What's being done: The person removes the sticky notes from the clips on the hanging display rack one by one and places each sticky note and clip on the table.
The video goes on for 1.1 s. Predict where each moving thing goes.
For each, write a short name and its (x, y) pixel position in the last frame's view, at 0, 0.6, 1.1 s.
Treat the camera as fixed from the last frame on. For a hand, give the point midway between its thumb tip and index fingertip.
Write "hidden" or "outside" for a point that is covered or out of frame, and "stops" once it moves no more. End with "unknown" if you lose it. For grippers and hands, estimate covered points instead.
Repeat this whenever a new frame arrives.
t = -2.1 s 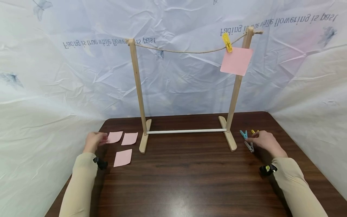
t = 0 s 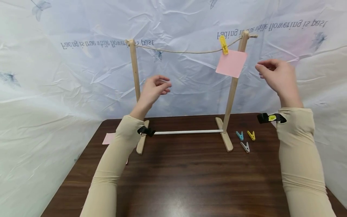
left hand: (171, 81) (207, 72) (220, 70)
right hand: (261, 62) (260, 42) (255, 34)

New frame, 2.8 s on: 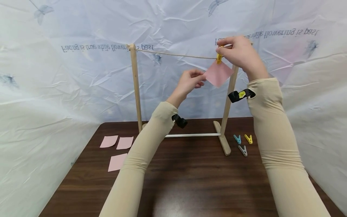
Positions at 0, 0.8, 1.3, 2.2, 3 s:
pink sticky note: (219, 74) (218, 75) (215, 73) (212, 76) (201, 77)
left hand: (208, 75) (207, 74) (204, 74) (199, 76) (190, 76)

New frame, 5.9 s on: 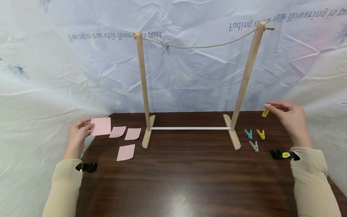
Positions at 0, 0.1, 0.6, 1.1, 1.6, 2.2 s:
pink sticky note: (101, 126) (100, 128) (103, 136) (105, 144) (104, 147) (104, 148)
yellow clothespin: (266, 112) (268, 116) (273, 137) (272, 144) (272, 150) (271, 151)
left hand: (92, 122) (93, 124) (96, 132) (98, 139) (97, 144) (97, 146)
right hand: (271, 105) (271, 109) (275, 127) unknown

